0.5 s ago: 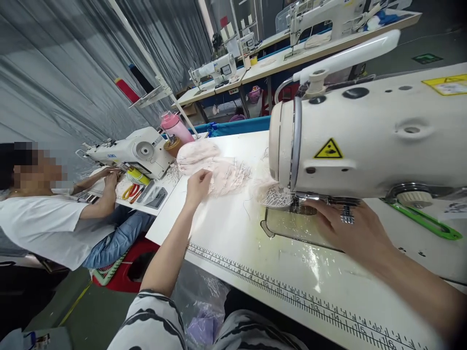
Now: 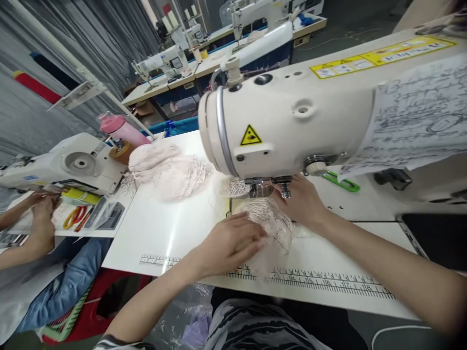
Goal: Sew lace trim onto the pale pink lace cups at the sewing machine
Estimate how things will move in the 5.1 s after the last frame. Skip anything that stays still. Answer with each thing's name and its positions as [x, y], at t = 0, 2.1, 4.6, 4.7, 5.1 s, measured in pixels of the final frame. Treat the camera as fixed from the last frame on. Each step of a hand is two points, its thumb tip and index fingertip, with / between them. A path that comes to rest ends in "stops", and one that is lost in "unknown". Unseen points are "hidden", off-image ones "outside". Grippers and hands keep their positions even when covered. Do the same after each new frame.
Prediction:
pale pink lace cup: [266, 229] [243, 215] [245, 202] [243, 202] [241, 200]
left hand: [261, 240]/[266, 240] [246, 206]/[254, 191] [242, 209]/[257, 195] [240, 209]/[257, 197] [233, 208]/[250, 197]
right hand: [275, 187]/[270, 191] [264, 192]/[257, 193] unknown

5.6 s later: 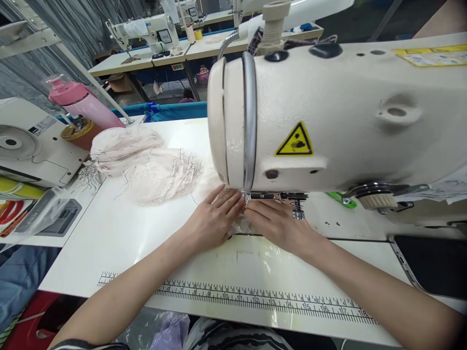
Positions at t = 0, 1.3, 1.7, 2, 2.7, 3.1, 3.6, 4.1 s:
pale pink lace cup: [238, 208] [236, 204] [236, 200] [233, 199] [231, 201] [233, 205] stops
left hand: [230, 220]/[244, 201] [239, 217]/[248, 198] [236, 211]/[241, 214] [232, 209]/[238, 214] [238, 221]/[236, 221] [229, 223]/[245, 204] [229, 223]/[243, 202] [242, 225]/[245, 201]
right hand: [261, 212]/[251, 219] [263, 205]/[248, 202] [264, 209]/[250, 207] unknown

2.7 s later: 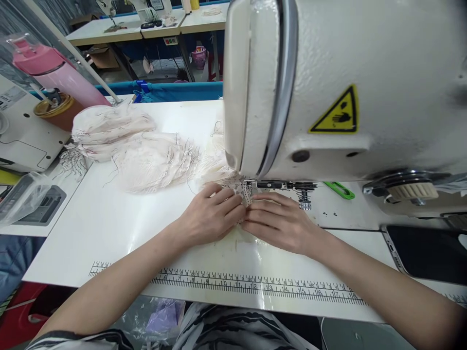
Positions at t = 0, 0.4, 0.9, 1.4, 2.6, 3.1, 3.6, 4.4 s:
pale pink lace cup: [232, 190] [233, 194] [234, 192] [236, 193] [223, 181] [217, 176] [215, 174] [210, 172]
left hand: [238, 210]/[237, 211] [228, 212]/[246, 194] [228, 212]/[243, 191] [242, 215]/[246, 190] [237, 201]/[245, 196] [237, 201]/[246, 189] [238, 202]/[245, 188] [238, 200]/[251, 188]
right hand: [251, 219]/[246, 226] [246, 223]/[241, 226] [251, 217]/[244, 223] [261, 207]/[257, 218] unknown

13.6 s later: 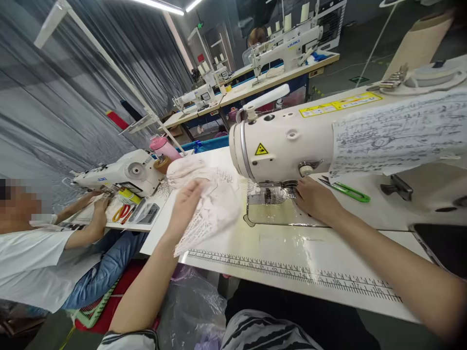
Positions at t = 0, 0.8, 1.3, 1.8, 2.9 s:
pale pink lace cup: [210, 208] [266, 255] [258, 255] [259, 242] [265, 233]
left hand: [210, 182]/[214, 189] [265, 220]/[264, 213] [256, 224]/[252, 227] [262, 215]/[265, 210] [269, 212]/[270, 198]
right hand: [291, 187]/[290, 191] [271, 222]/[265, 212] [269, 227]/[265, 222] [288, 206]/[276, 207] [285, 208]/[270, 199]

